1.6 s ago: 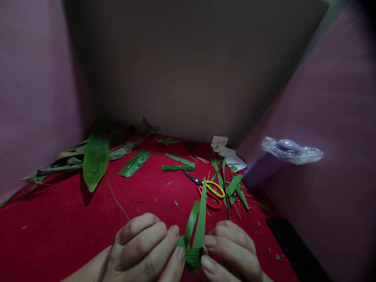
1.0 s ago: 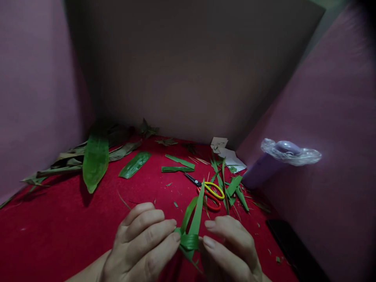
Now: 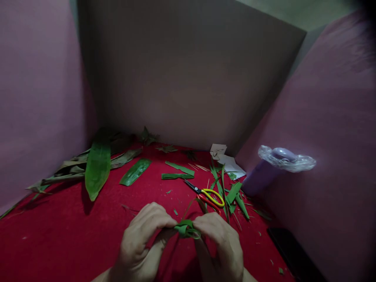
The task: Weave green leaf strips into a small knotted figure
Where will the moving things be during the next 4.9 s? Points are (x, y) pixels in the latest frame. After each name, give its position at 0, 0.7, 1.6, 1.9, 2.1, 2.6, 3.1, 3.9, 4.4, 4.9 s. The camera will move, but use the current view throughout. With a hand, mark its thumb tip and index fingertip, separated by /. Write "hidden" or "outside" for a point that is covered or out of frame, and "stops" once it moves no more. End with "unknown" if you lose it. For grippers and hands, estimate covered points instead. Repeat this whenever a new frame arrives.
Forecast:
woven green leaf figure: (186, 229) (183, 219) (177, 206) (175, 201) (177, 208) (178, 221) (179, 221) (179, 222) (181, 217) (182, 214)
left hand: (170, 226)/(178, 229) (172, 223)/(177, 223) (165, 223)/(175, 215) (165, 224)/(174, 213) (168, 233)/(177, 223) (155, 267)/(174, 242) (160, 267)/(178, 234) (156, 279)/(178, 241) (164, 237)/(176, 225) (165, 228)/(179, 219)
right hand: (199, 233)/(195, 228) (187, 231)/(188, 224) (185, 223)/(182, 216) (181, 220)/(182, 212) (185, 223)/(182, 216) (189, 232)/(185, 228) (188, 233)/(187, 231) (188, 234)/(184, 232) (186, 234)/(194, 235) (187, 227)/(189, 225)

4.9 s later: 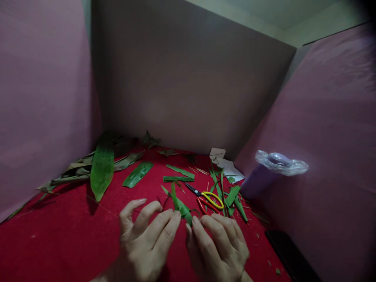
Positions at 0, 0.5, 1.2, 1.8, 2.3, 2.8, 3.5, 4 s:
woven green leaf figure: (185, 212) (180, 209) (188, 228) (189, 233) (192, 244) (191, 235) (185, 214) (183, 211)
left hand: (171, 225)/(183, 217) (169, 214)/(181, 212) (178, 219)/(186, 224) (182, 222)/(185, 229) (187, 232)/(190, 241) (185, 225)/(188, 230) (176, 220)/(185, 218) (174, 229)/(184, 219)
right hand: (189, 225)/(192, 222) (197, 224)/(193, 216) (195, 223)/(194, 224) (197, 225)/(188, 226) (201, 239)/(197, 237) (194, 227)/(193, 228) (193, 230)/(189, 220) (193, 228)/(191, 220)

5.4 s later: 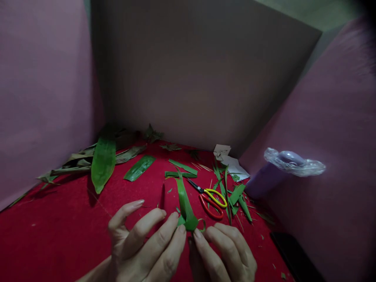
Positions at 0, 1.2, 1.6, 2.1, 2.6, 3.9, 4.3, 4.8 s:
woven green leaf figure: (189, 221) (185, 207) (187, 210) (187, 211) (181, 204) (189, 218) (191, 226) (192, 230)
left hand: (170, 263)/(186, 234) (165, 214)/(182, 213) (174, 231)/(186, 219) (174, 225)/(185, 217) (169, 214)/(181, 210) (180, 229)/(189, 224) (180, 247)/(192, 235) (180, 242)/(192, 232)
right hand: (196, 237)/(196, 237) (199, 245)/(193, 243) (199, 236)/(200, 225) (194, 251)/(191, 238) (199, 262)/(194, 269) (222, 202)/(203, 208) (199, 233)/(201, 235) (205, 244)/(195, 248)

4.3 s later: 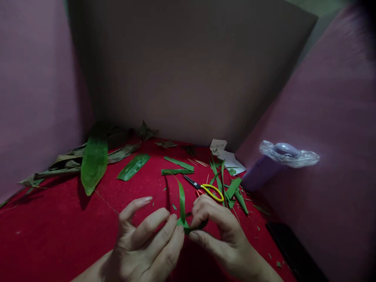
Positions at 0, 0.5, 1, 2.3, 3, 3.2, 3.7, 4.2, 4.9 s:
woven green leaf figure: (184, 225) (186, 229) (182, 221) (184, 227) (186, 232) (187, 234) (187, 236) (189, 237) (188, 234)
left hand: (172, 249)/(185, 234) (172, 244)/(186, 231) (171, 231)/(183, 222) (173, 238)/(185, 229) (176, 229)/(188, 229) (176, 231)/(188, 232) stops
right hand: (193, 231)/(195, 233) (199, 244)/(189, 248) (192, 236)/(188, 233) (193, 235)/(197, 240) (203, 224)/(196, 237) (197, 225)/(194, 235) (201, 256)/(194, 252) (201, 252)/(192, 251) (208, 250)/(196, 242)

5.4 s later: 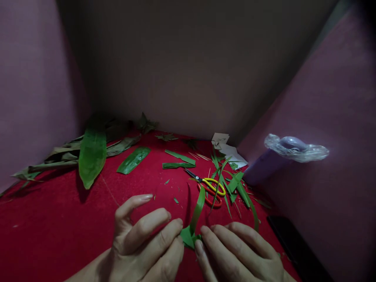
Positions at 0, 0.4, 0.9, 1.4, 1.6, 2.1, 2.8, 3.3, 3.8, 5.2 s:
woven green leaf figure: (189, 236) (194, 243) (193, 240) (193, 241) (193, 241) (191, 231) (190, 230) (188, 229) (189, 233) (182, 228)
left hand: (176, 250)/(185, 246) (175, 264)/(190, 242) (174, 255)/(189, 240) (174, 255)/(191, 243) (173, 250)/(190, 243) (175, 246)/(188, 237) (176, 219)/(191, 230) (178, 219)/(189, 231) (178, 223)/(192, 237) (177, 233)/(184, 247)
right hand: (203, 242)/(199, 244) (202, 245)/(200, 249) (211, 240)/(198, 238) (209, 258)/(197, 246) (206, 257)/(195, 245) (210, 251)/(191, 239) (216, 233)/(205, 215) (215, 223)/(214, 227) (210, 222)/(206, 229) (198, 240)/(185, 235)

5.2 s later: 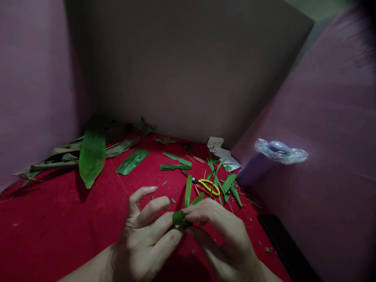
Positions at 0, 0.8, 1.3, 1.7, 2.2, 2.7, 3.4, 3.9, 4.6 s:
woven green leaf figure: (181, 219) (189, 225) (190, 225) (189, 225) (187, 222) (186, 221) (189, 226) (190, 230) (188, 223)
left hand: (176, 224)/(182, 237) (176, 223)/(189, 224) (177, 223)/(190, 223) (177, 216)/(190, 223) (173, 213)/(188, 221) (174, 212)/(187, 220) (177, 214)/(188, 225) (178, 227)/(191, 229) (175, 214)/(188, 222)
right hand: (195, 228)/(184, 224) (203, 227)/(205, 228) (206, 219)/(205, 222) (209, 215)/(204, 206) (212, 215)/(211, 221) (213, 225)/(214, 232) (206, 224)/(197, 223) (195, 231)/(197, 230) (209, 237)/(202, 213)

